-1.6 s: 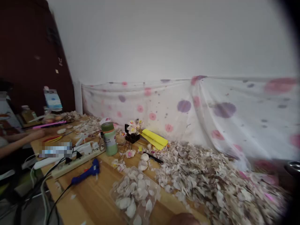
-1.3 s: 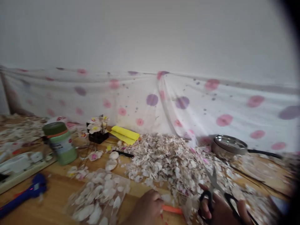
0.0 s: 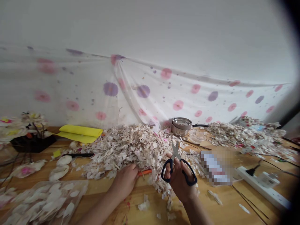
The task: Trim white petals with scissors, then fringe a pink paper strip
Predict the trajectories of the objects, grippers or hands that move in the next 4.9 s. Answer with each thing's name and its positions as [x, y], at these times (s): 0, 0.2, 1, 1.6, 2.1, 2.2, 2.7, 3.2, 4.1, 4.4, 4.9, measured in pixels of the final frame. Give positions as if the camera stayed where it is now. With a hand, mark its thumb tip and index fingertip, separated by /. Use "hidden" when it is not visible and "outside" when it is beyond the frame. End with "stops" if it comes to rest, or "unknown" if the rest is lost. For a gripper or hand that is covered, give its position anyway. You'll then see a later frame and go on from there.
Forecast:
scissors with dark blue handles: [177, 164] [177, 165] [179, 164] [174, 166] [168, 167] [168, 167] [152, 188] [133, 191] [134, 198] [133, 200] [133, 202]
small translucent white petal: hidden hidden hidden [142, 159] [133, 175] [133, 178] [122, 193] [113, 189] [116, 186] [114, 188] [113, 189]
left hand: [137, 175]/[140, 177] [142, 205]/[146, 203] unknown
right hand: [181, 161]/[168, 156] [181, 163]/[168, 156] [181, 162]/[173, 157] [176, 166]/[169, 158] [170, 167]/[162, 160] [169, 167]/[161, 160] [145, 193]/[146, 175] [135, 199]/[128, 184] [137, 200]/[129, 188] [135, 200]/[129, 192] [136, 200]/[129, 195]

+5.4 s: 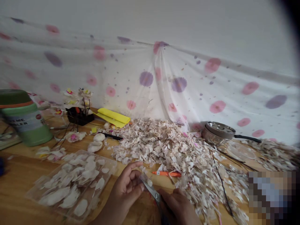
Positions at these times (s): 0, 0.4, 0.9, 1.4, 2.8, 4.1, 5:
scissors with dark blue handles: [160, 202] [161, 203] [161, 204] [162, 202] [161, 205] [167, 199] [163, 199]
small translucent white petal: [145, 179] [145, 179] [142, 177] [141, 177] [146, 188] [141, 175] [144, 173]
left hand: [146, 182]/[142, 165] [146, 181]/[142, 164] [145, 179]/[141, 166] [143, 175]/[142, 174] [150, 183]/[148, 186] [145, 176]/[141, 179] [144, 175]/[141, 174]
right hand: [162, 202]/[155, 197] [160, 207]/[157, 207] [157, 221]/[160, 210] [158, 219]/[159, 209] [162, 210]/[156, 202] [159, 214]/[161, 200] [167, 211]/[161, 198]

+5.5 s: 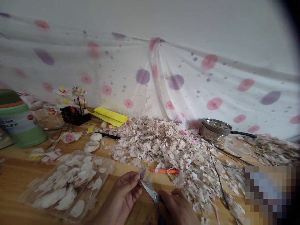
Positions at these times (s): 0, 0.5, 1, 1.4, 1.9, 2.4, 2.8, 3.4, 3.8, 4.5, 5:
scissors with dark blue handles: [158, 202] [159, 202] [159, 202] [160, 202] [161, 201] [161, 202] [166, 196] [166, 199] [161, 199] [160, 204] [161, 202]
small translucent white petal: [142, 173] [146, 180] [145, 178] [145, 178] [144, 178] [144, 176] [144, 175] [142, 175] [141, 178] [139, 181] [139, 182]
left hand: [143, 177]/[138, 176] [148, 187]/[145, 189] [150, 188]/[147, 193] [150, 188]/[147, 193] [150, 187]/[148, 188] [147, 185]/[146, 187] [146, 181]/[142, 191] [143, 178]/[138, 176] [145, 182]/[138, 178] [146, 185]/[141, 183] [147, 187]/[146, 189]
right hand: [164, 203]/[156, 198] [163, 203]/[156, 197] [164, 203]/[156, 196] [165, 206]/[157, 197] [158, 218]/[158, 205] [155, 220]/[157, 204] [161, 209]/[161, 197] [160, 222]/[160, 196] [159, 213]/[154, 189] [162, 210]/[154, 201] [155, 216]/[152, 199]

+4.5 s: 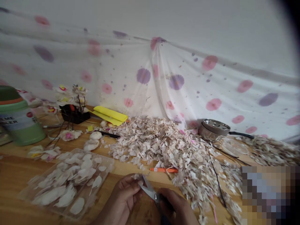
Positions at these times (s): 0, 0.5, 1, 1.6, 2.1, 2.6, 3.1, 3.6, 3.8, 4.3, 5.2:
scissors with dark blue handles: [159, 202] [160, 200] [161, 201] [161, 201] [161, 201] [162, 200] [165, 195] [164, 196] [165, 196] [163, 197] [162, 201]
small translucent white petal: [139, 179] [139, 180] [141, 182] [141, 181] [141, 180] [141, 180] [144, 184] [142, 179] [141, 181] [141, 178] [145, 178]
left hand: [146, 182]/[141, 180] [147, 185]/[146, 186] [149, 187]/[147, 188] [149, 187]/[147, 190] [150, 187]/[148, 189] [149, 185]/[146, 189] [148, 181]/[146, 191] [145, 177]/[143, 179] [144, 175]/[143, 180] [147, 177]/[144, 177] [147, 181]/[147, 181]
right hand: [161, 207]/[153, 199] [154, 213]/[151, 197] [154, 217]/[152, 202] [152, 221]/[152, 206] [152, 223]/[154, 209] [158, 220]/[156, 212] [155, 215]/[163, 207] [155, 218]/[165, 210] [155, 219]/[163, 206] [158, 219]/[157, 205] outside/[153, 207]

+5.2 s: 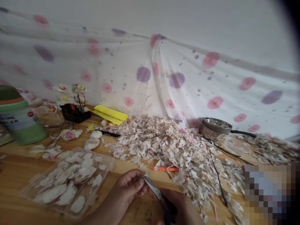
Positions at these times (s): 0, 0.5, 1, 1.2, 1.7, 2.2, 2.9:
scissors with dark blue handles: [162, 200] [162, 200] [163, 199] [162, 199] [166, 194] [164, 196] [164, 200]
left hand: [147, 180]/[147, 179] [146, 178]/[146, 182] [148, 179]/[145, 180] [147, 180]/[144, 180] [146, 177]/[144, 182] [147, 179]/[145, 183] [152, 220]/[163, 205]
right hand: [154, 224]/[153, 205] [156, 222]/[154, 212] [156, 224]/[161, 217] outside/[162, 218] [158, 214]/[166, 208] [157, 216]/[165, 208] [153, 222]/[153, 205]

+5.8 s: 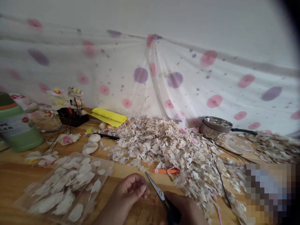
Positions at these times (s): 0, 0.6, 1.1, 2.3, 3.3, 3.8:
small translucent white petal: [145, 186] [143, 181] [140, 179] stops
left hand: [148, 185]/[146, 187] [145, 182]/[145, 180] [144, 179]/[143, 180] [148, 186]/[146, 185] [147, 183]/[144, 186] [146, 181]/[143, 181]
right hand: [159, 224]/[161, 216] [160, 222]/[165, 211] outside/[164, 215] [163, 222]/[162, 216] unknown

